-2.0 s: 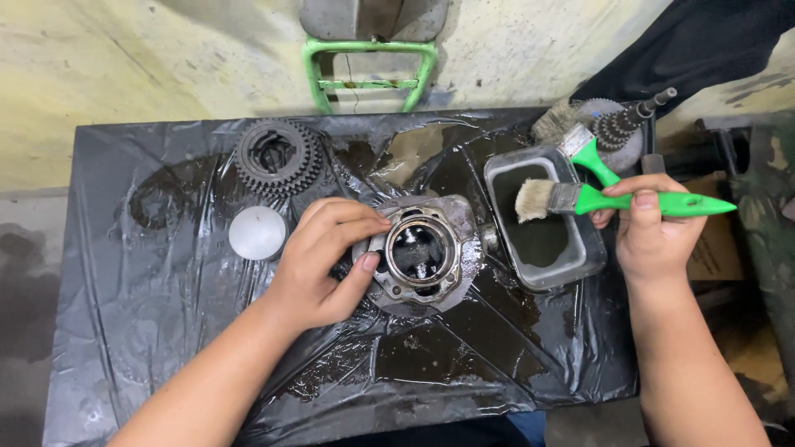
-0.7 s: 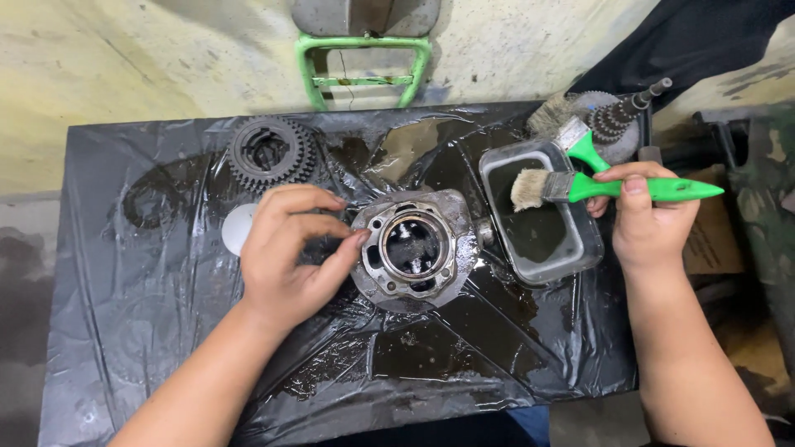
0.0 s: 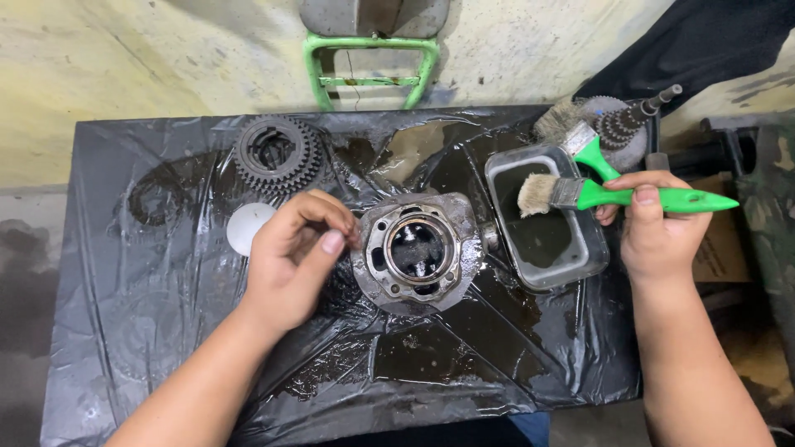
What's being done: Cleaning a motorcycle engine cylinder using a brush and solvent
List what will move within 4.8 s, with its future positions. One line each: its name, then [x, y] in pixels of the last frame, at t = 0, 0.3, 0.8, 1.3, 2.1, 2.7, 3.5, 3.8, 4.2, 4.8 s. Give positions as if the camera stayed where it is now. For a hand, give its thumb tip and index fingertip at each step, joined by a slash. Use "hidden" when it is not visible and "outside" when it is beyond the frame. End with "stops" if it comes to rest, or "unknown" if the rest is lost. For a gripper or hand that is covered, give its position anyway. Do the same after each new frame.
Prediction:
green-handled paintbrush with pale bristles: [611, 196] [611, 196] [614, 195] [615, 196] [616, 197] [619, 202] [621, 198] [612, 213] [606, 201] [603, 210]
left hand: [340, 234]/[342, 233] [298, 222]/[311, 239] [329, 225]/[314, 225] [343, 211]/[335, 179] [347, 213]/[355, 209] [351, 222]/[363, 216] [372, 233]/[368, 229] [373, 233]/[369, 230] [361, 219]/[332, 230] [359, 216]/[350, 177]
right hand: [639, 189]/[614, 188] [643, 190]/[616, 190] [645, 189]/[618, 188] [647, 190]/[618, 188] [647, 187]/[617, 190] [652, 186]/[622, 193] [658, 186]/[625, 191] [640, 213]/[620, 206] [630, 201]/[610, 194] [634, 216]/[608, 203]

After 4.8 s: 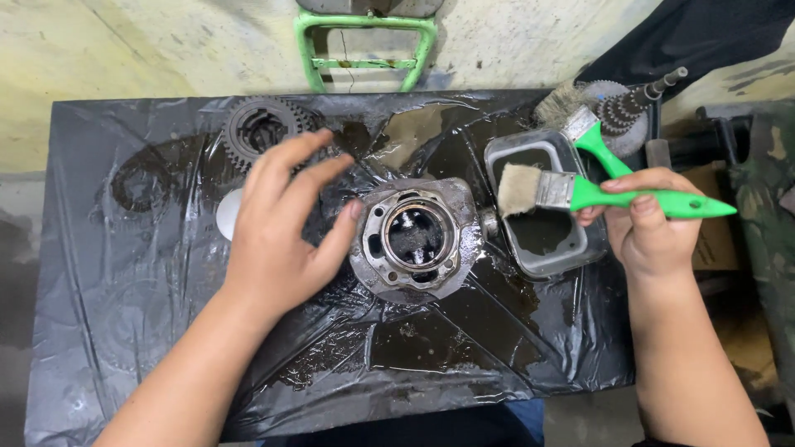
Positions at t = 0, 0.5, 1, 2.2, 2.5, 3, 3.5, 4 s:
green-handled paintbrush with pale bristles: [605, 196] [564, 240] [558, 236] [547, 203] [550, 210] [547, 198] [553, 229] [550, 199]
left hand: [355, 201]/[347, 161] [368, 214]/[368, 186] [369, 216]/[369, 188] [354, 211]/[360, 187] [338, 197]/[344, 176] [343, 196]/[349, 177] stops
right hand: [637, 202]/[610, 189] [592, 242]/[565, 232] [580, 240]/[556, 227] [566, 169]/[543, 196] [566, 176]/[543, 203] [566, 176]/[548, 189] [565, 204]/[545, 219] [575, 170]/[543, 186]

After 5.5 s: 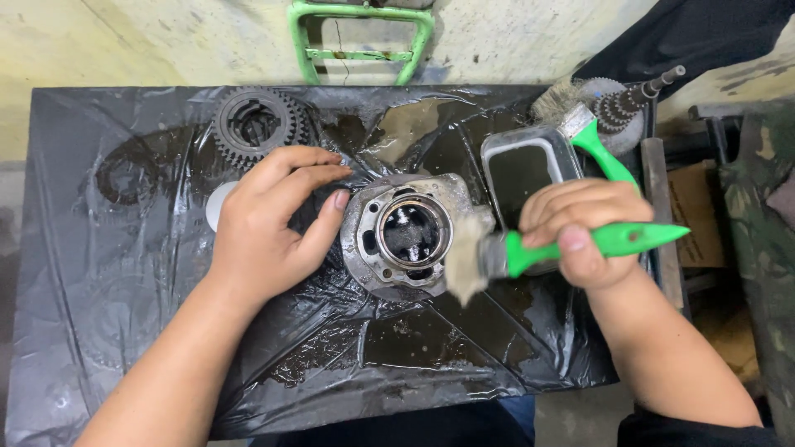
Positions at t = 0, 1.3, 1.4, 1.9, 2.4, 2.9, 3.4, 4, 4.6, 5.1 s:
green-handled paintbrush with pale bristles: [549, 251] [548, 231] [553, 218] [549, 263] [538, 267] [549, 234] [555, 204] [544, 237] [549, 221] [555, 202]
right hand: [560, 225]/[531, 243] [563, 197]/[531, 222] [576, 187]/[539, 205] [562, 246]/[534, 259] [546, 243]/[517, 263] [567, 205]/[539, 227] [587, 173]/[547, 189] [559, 218]/[531, 229] [565, 190]/[536, 212] [580, 172]/[544, 191]

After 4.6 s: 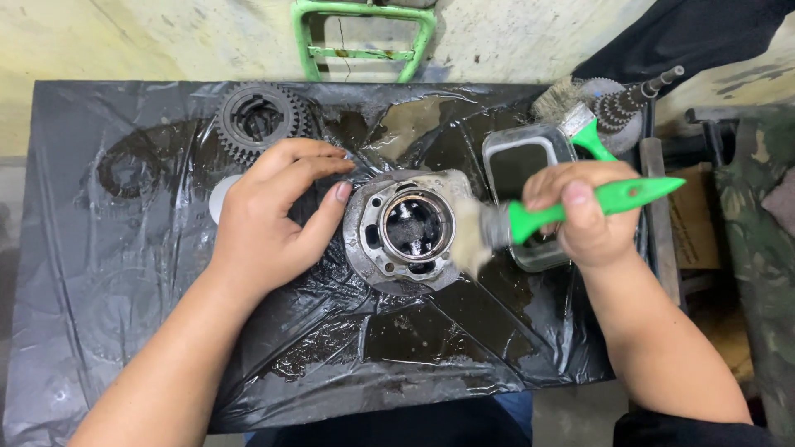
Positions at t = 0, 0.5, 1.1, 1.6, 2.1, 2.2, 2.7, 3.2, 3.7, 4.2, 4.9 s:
green-handled paintbrush with pale bristles: [550, 216] [556, 198] [551, 230] [552, 214] [557, 208] [556, 218] [549, 223] [613, 211] [615, 191] [564, 203] [559, 208]
left hand: [342, 185]/[350, 168] [342, 183]/[350, 167] [345, 187]/[351, 169] [351, 192]/[346, 150] [356, 191]/[353, 155] [355, 190]/[352, 155] [355, 192]/[355, 161] stops
right hand: [567, 185]/[537, 208] [582, 168]/[545, 187] [567, 202]/[532, 223] [575, 182]/[544, 208] [580, 179]/[547, 199] [582, 197]/[546, 208] [570, 200]/[532, 215] [663, 196]/[607, 198] [662, 157]/[610, 179] [577, 178]/[554, 194] [579, 192]/[549, 199]

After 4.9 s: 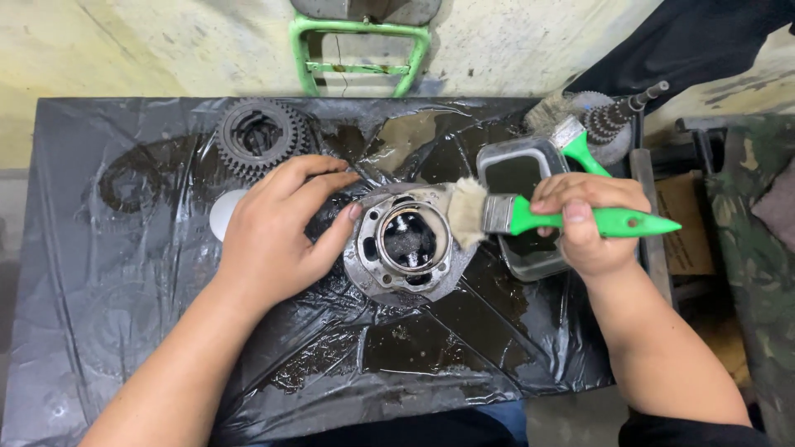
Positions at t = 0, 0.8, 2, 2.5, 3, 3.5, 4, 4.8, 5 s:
green-handled paintbrush with pale bristles: [550, 219] [550, 230] [541, 208] [538, 186] [423, 143] [347, 210] [334, 253] [373, 330] [418, 331]
left hand: [353, 205]/[355, 176] [356, 205]/[355, 178] [356, 207]/[355, 178] [347, 202]/[349, 171] [266, 178]/[248, 119] [239, 157]/[239, 105] [246, 159]/[253, 114] [249, 160]/[261, 120] [251, 160]/[264, 121]
right hand: [569, 204]/[541, 210] [570, 211]/[539, 222] [558, 190]/[537, 202] [552, 150]/[521, 177] [404, 99]/[448, 149] [317, 172]/[390, 191] [289, 240]/[330, 258] [334, 344]/[376, 342] [392, 344]/[434, 334]

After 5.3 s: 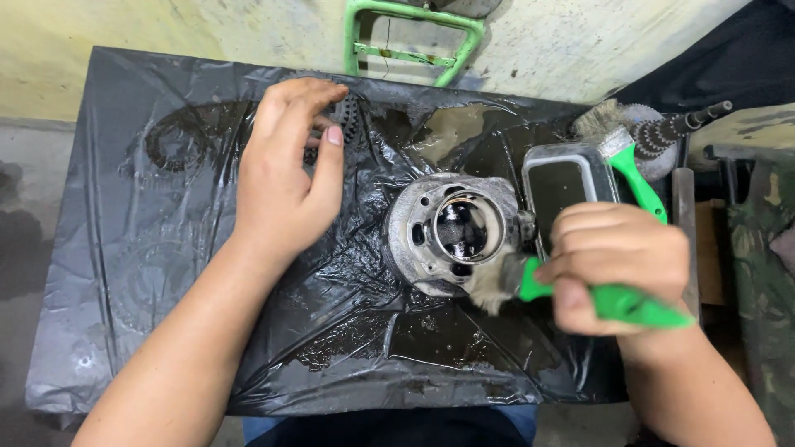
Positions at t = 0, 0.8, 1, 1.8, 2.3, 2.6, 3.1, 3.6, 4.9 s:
green-handled paintbrush with pale bristles: [562, 289] [608, 249] [605, 234] [601, 263] [602, 248] [602, 255] [593, 233] [608, 251] [614, 201]
left hand: [328, 131]/[343, 95] [343, 132]/[353, 104] [343, 134]/[353, 106] [345, 135]/[358, 108] [348, 135]/[357, 110] [347, 136]/[360, 112] [348, 137]/[363, 122] stops
right hand: [553, 272]/[537, 284] [579, 227]/[563, 233] [582, 206]/[565, 212] [574, 239]/[560, 251] [579, 222]/[561, 234] [572, 236]/[554, 250] [582, 203]/[570, 215] [586, 225]/[563, 233] [627, 197]/[579, 173]

